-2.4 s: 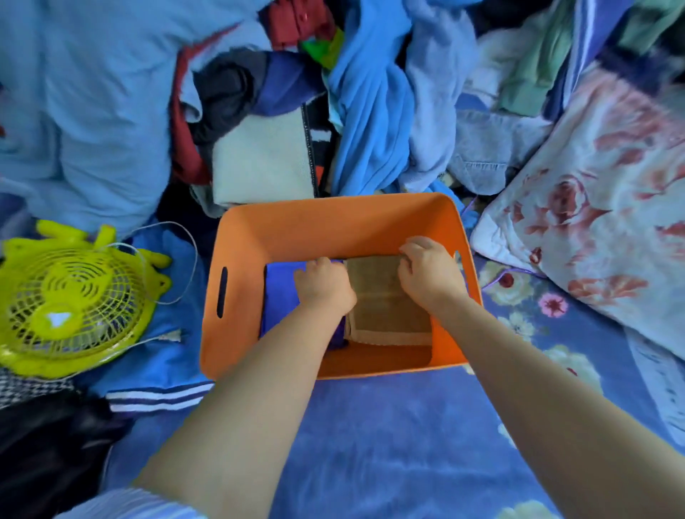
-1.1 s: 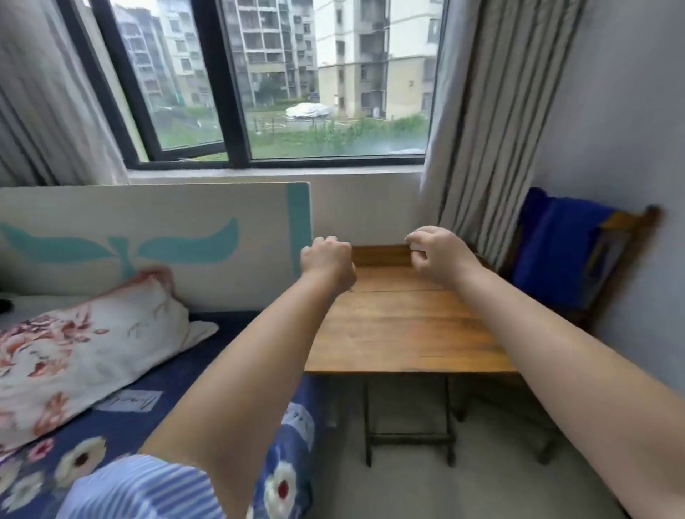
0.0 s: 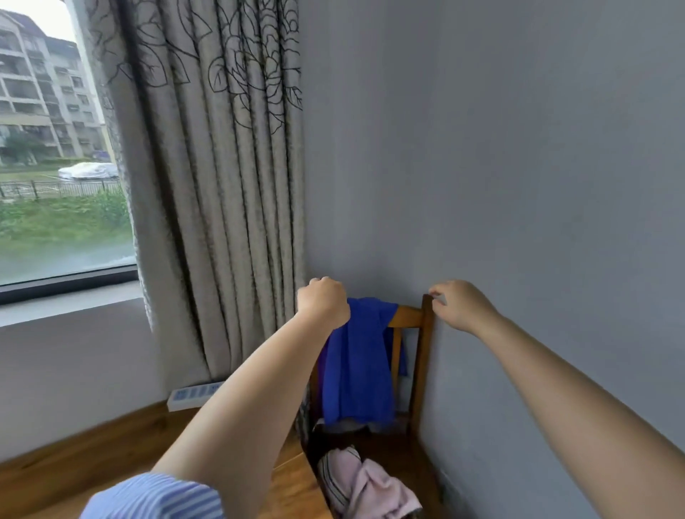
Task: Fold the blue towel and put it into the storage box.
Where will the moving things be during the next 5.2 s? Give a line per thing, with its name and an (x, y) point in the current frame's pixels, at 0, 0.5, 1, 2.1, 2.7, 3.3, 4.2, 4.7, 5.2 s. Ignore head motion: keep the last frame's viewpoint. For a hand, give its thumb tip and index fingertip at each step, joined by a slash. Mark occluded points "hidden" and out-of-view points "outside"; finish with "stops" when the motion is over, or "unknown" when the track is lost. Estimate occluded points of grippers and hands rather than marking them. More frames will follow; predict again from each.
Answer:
blue towel: (359, 362) (359, 362) (361, 353) (331, 378) outside outside outside outside outside
left hand: (331, 300)/(331, 304) (345, 302)/(344, 309) (347, 307)/(349, 312) (241, 341)/(252, 348) outside outside outside outside outside
right hand: (435, 296)/(428, 288) (398, 297)/(403, 306) (392, 321)/(390, 315) (358, 303)/(350, 303) (164, 450)/(157, 453) (98, 507)/(89, 505) outside outside outside

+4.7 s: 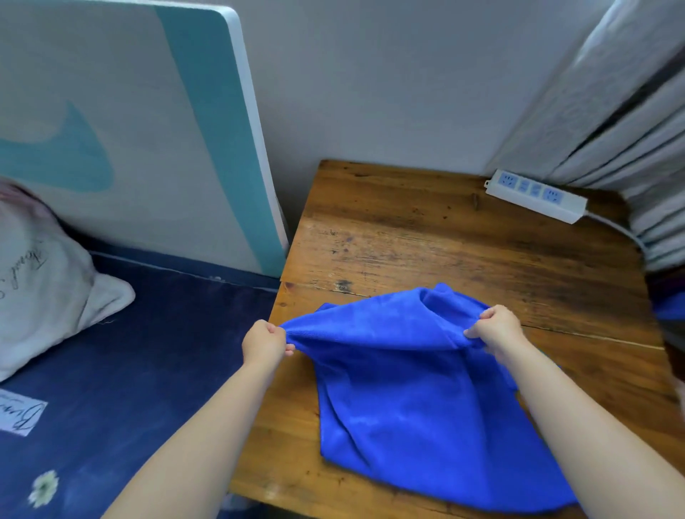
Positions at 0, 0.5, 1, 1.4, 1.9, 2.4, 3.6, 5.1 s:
blue towel: (417, 396) (420, 400) (425, 362) (457, 136) (418, 255) (409, 362) (417, 366) (421, 346)
left hand: (269, 332)/(280, 332) (284, 349)/(286, 351) (290, 237)/(301, 233) (320, 30)/(329, 28) (297, 273)/(299, 263) (292, 415)/(290, 423) (354, 282)/(355, 289) (354, 258)/(354, 259)
right hand: (468, 339)/(480, 326) (489, 320)/(494, 323) (580, 225)/(575, 217) outside (550, 298)/(546, 294) (518, 466)/(508, 466) (498, 300)/(489, 303) (507, 281)/(500, 284)

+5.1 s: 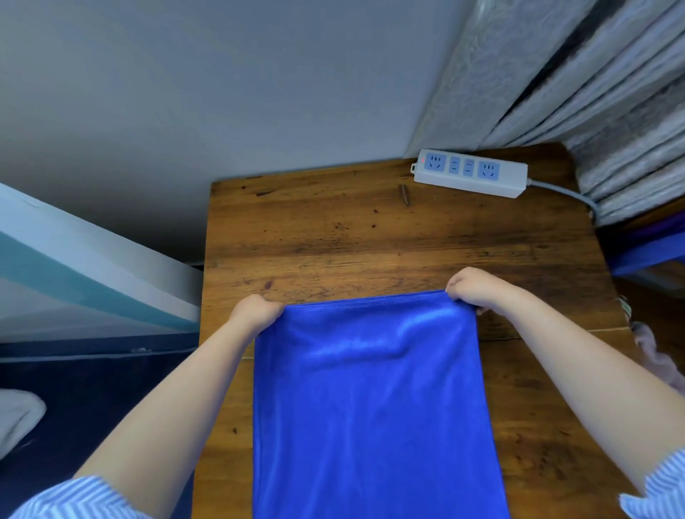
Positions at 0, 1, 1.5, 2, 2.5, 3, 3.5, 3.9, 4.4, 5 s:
blue towel: (372, 407) (370, 405) (374, 450) (379, 387) (354, 254) (355, 312) (335, 206) (352, 354) (363, 386) (367, 401)
left hand: (276, 310)/(274, 316) (261, 311)/(258, 319) (228, 358)/(218, 361) (133, 331)/(137, 316) outside outside (30, 206)/(64, 199) (212, 485)/(209, 460) outside (301, 391)/(301, 396)
right hand: (454, 295)/(446, 302) (447, 300)/(445, 300) (477, 343)/(480, 351) (677, 276)/(619, 259) outside outside (658, 133)/(610, 121) (502, 441)/(489, 434) outside/(481, 504) (398, 384)/(377, 359)

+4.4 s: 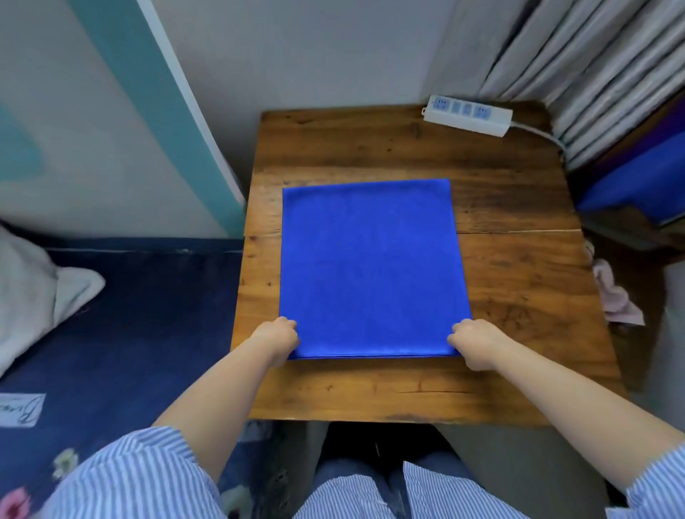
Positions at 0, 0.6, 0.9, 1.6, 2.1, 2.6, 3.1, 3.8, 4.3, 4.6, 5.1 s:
blue towel: (371, 270) (373, 283) (373, 283) (373, 283) (374, 285) (376, 304) (376, 316) stops
left hand: (275, 346)/(281, 344) (327, 251)/(325, 257) (347, 211)/(345, 196) (304, 199)/(295, 184) (299, 197)/(298, 196) (283, 280)/(284, 274) (260, 386)/(274, 369) (300, 357)/(289, 361) (330, 299)/(320, 274) stops
right hand: (464, 347)/(457, 343) (400, 251)/(385, 239) (369, 216)/(363, 195) (433, 192)/(441, 172) (444, 187)/(437, 188) (496, 280)/(479, 276) (504, 364)/(485, 355) (452, 348)/(455, 358) (357, 299)/(358, 270) (421, 281)/(433, 256) (421, 313)/(435, 286)

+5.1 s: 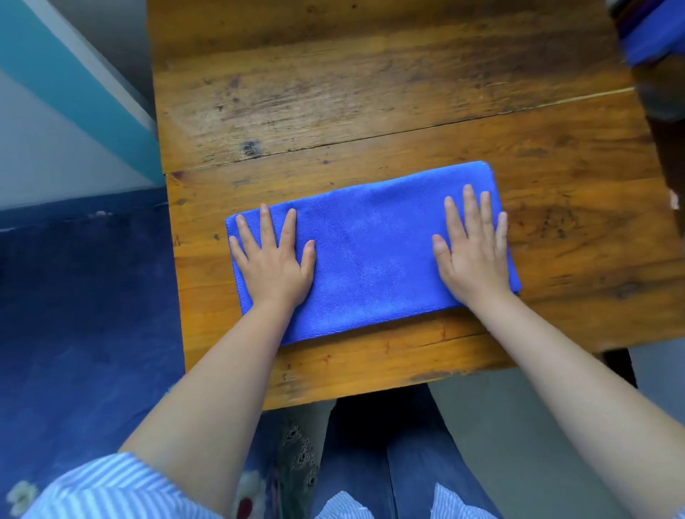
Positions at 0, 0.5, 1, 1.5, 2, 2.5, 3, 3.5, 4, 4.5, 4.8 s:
blue towel: (371, 253) (371, 253) (386, 263) (385, 258) (383, 245) (362, 259) (356, 265) (352, 268) (363, 275) stops
left hand: (306, 241)/(286, 208) (333, 238)/(321, 203) (463, 187)/(470, 145) (467, 152)/(479, 166) (390, 115)/(397, 115) (277, 213)/(269, 215) (242, 244)/(247, 242) (288, 265)/(288, 243) (301, 258)/(281, 217) (288, 244)/(269, 215) (278, 256)/(267, 260)
right hand: (436, 239)/(448, 199) (484, 290)/(510, 262) (486, 287)/(492, 276) (499, 272)/(522, 280) (530, 210)/(523, 200) (396, 338)/(381, 337) (348, 364)/(341, 358) (397, 294)/(388, 281) (329, 222)/(327, 182) (356, 202)/(350, 160) (357, 201)/(351, 195)

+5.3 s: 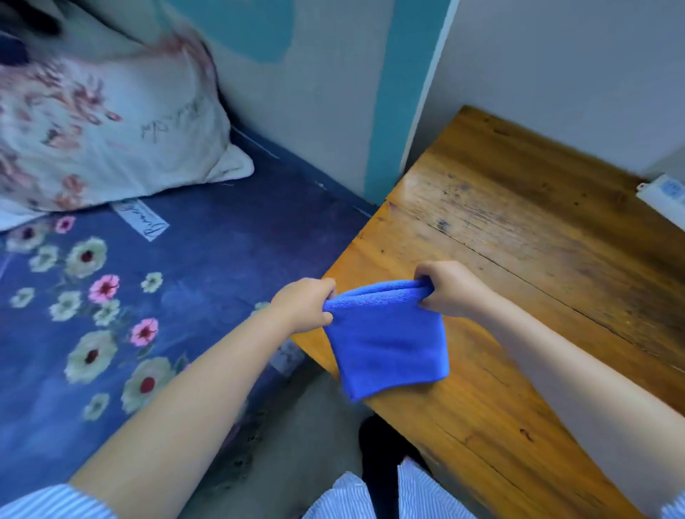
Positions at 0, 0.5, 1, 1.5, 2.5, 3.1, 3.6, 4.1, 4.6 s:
blue towel: (385, 337) (29, 487) outside outside outside outside outside outside outside
left hand: (327, 310)/(327, 302) outside outside outside outside outside outside outside outside
right hand: (425, 297)/(416, 288) (66, 455)/(57, 434) outside outside outside outside outside outside outside

